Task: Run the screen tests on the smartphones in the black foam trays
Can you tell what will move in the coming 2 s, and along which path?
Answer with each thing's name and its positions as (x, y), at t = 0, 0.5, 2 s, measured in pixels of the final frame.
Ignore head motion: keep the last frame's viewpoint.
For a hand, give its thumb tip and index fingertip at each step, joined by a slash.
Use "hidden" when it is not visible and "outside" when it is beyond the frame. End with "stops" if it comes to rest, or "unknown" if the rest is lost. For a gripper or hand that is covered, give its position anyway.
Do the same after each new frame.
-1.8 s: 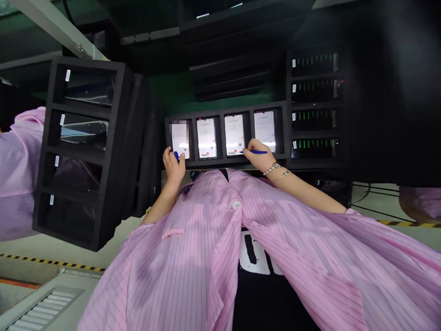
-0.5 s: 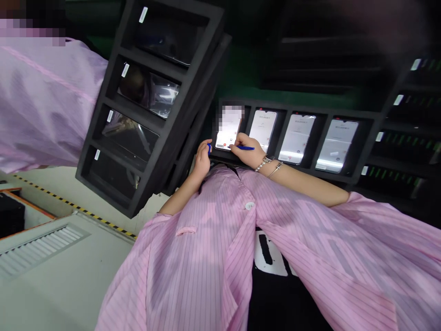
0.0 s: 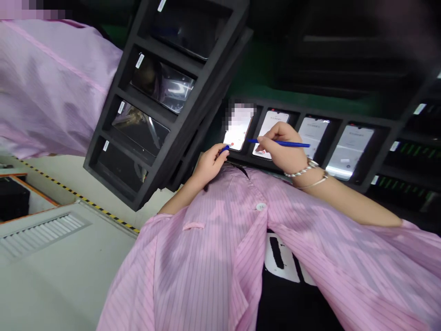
blue pen: (279, 143) outside hidden
blue pen cap: (225, 148) (293, 157) hidden
left hand: (227, 151)/(229, 148) (284, 161)/(283, 156) (438, 238)/outside
right hand: (255, 139)/(267, 143) (310, 153)/(321, 160) unknown

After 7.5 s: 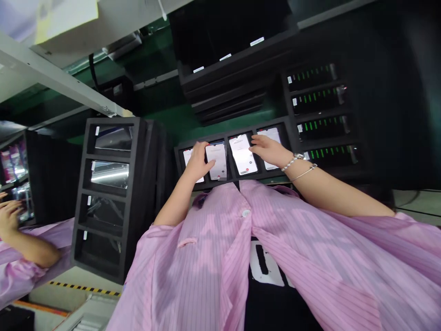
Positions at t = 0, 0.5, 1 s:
right hand: (248, 149)/(249, 138) (290, 158)/(284, 149) (281, 166)/(275, 156)

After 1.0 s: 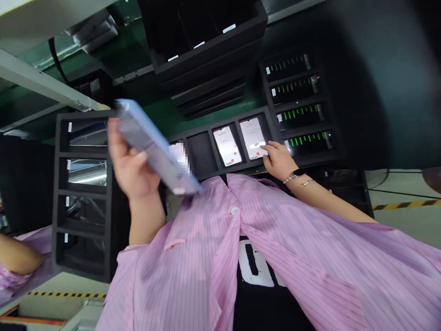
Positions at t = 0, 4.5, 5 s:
right hand: (262, 156)/(257, 147) (264, 129)/(263, 127) (239, 173)/(236, 160)

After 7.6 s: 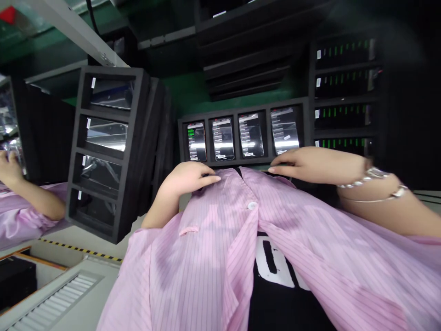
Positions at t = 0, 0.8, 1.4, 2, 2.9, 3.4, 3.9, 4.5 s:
left hand: (220, 175)/(215, 177) (218, 140)/(214, 130) (221, 155)/(214, 141) (223, 160)/(220, 146) (225, 165)/(224, 153) (225, 167)/(225, 155) (226, 167)/(225, 155) (234, 161)/(229, 143)

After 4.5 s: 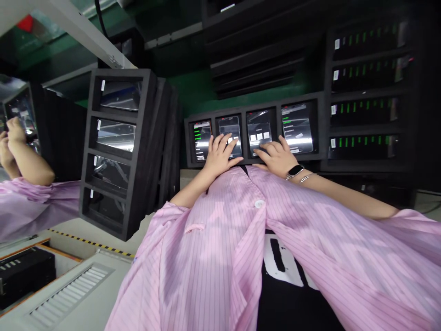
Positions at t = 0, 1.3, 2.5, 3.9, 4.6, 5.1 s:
left hand: (241, 160)/(236, 142) (204, 154)/(192, 144) (211, 165)/(208, 155) (211, 166)/(208, 156) (213, 152)/(207, 143) (223, 155)/(216, 143)
right hand: (253, 164)/(253, 151) (282, 155)/(293, 137) (278, 160)/(286, 144) (278, 163)/(285, 146) (276, 157)/(286, 137) (259, 161)/(258, 146)

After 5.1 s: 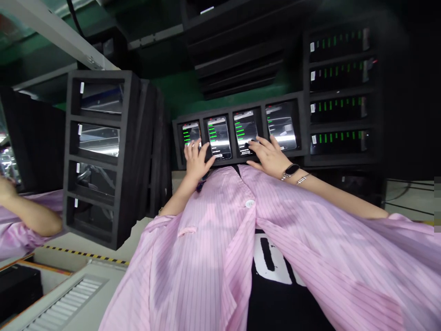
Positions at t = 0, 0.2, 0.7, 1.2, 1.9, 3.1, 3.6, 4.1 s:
left hand: (214, 156)/(207, 145) (220, 157)/(214, 145) (199, 155)/(187, 145) (201, 155)/(191, 144) (201, 145)/(194, 138) (216, 166)/(212, 154) stops
right hand: (249, 161)/(247, 147) (245, 161)/(244, 146) (265, 156)/(270, 141) (255, 150)/(258, 135) (265, 134)/(267, 130) (253, 159)/(252, 154) (246, 165)/(245, 150) (247, 163)/(244, 148)

